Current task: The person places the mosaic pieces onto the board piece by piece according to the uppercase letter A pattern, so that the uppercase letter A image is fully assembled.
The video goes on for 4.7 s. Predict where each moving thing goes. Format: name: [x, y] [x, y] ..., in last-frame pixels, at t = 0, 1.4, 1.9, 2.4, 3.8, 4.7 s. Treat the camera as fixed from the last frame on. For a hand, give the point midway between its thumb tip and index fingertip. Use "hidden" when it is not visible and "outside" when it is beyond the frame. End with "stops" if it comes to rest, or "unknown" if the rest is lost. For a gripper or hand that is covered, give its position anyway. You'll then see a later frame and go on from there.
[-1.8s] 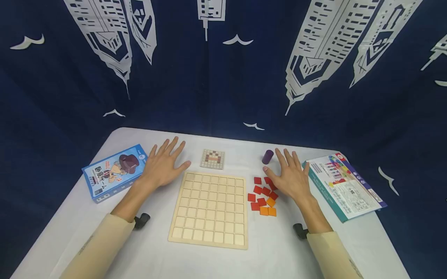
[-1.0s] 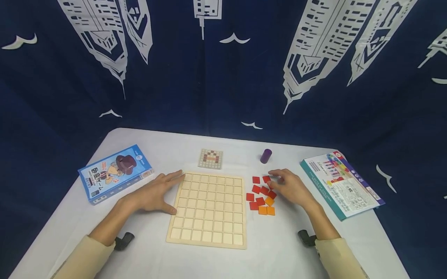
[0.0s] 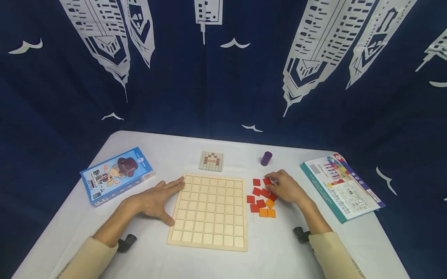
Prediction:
red square mosaic tile: [267, 181] [268, 182] [265, 182] [257, 181] [219, 181] [214, 181]
right hand: [271, 183] [272, 184] [269, 184] [260, 181] [226, 180] [221, 180]

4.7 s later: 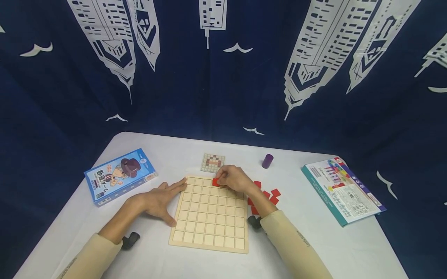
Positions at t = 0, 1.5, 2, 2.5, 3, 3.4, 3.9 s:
right hand: [222, 181] [221, 184] [223, 183] [241, 183] [256, 180] [262, 181] [261, 184]

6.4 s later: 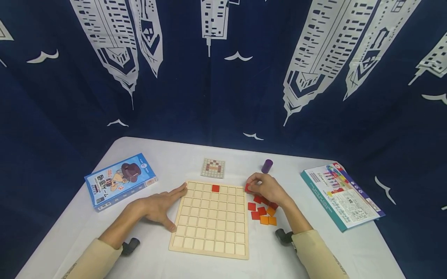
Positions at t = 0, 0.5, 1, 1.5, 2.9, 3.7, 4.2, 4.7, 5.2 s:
red square mosaic tile: [249, 188] [233, 188] [220, 191] [210, 194] [206, 195] stops
right hand: [252, 186] [238, 186] [225, 190] [215, 193] [210, 194] [210, 195] [210, 195] [210, 195] [214, 192]

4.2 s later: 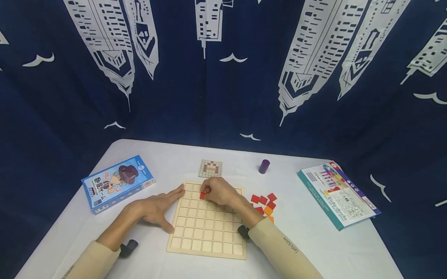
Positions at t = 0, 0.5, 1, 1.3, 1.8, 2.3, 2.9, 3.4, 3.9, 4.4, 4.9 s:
red square mosaic tile: [272, 198] [272, 198] [272, 198] [272, 198] [272, 198] [272, 198] [272, 197] [273, 195] [273, 195] [260, 194] [236, 193]
right hand: [207, 196] [207, 196] [212, 193] [227, 190] [254, 186] [278, 191] [276, 197] [276, 197] [277, 196] [263, 194] [240, 192]

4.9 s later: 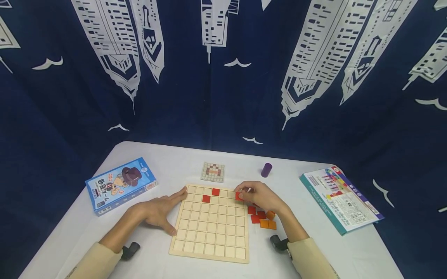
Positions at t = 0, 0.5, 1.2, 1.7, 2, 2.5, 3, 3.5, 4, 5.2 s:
red square mosaic tile: [239, 196] [225, 200] stops
right hand: [242, 195] [228, 200] [227, 200] [226, 199] [227, 200] [227, 200] [227, 200] [246, 198] [262, 199] [260, 202]

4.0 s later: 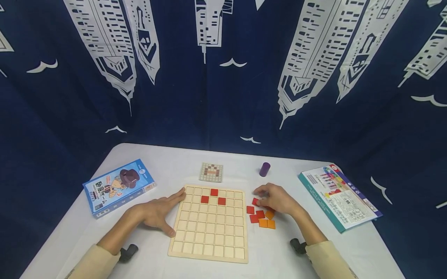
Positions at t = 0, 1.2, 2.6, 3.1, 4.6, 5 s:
red square mosaic tile: [256, 202] [255, 200] [214, 200] [202, 204] [195, 207] [194, 207]
right hand: [260, 198] [258, 201] [219, 198] [207, 201] [200, 207] [200, 208]

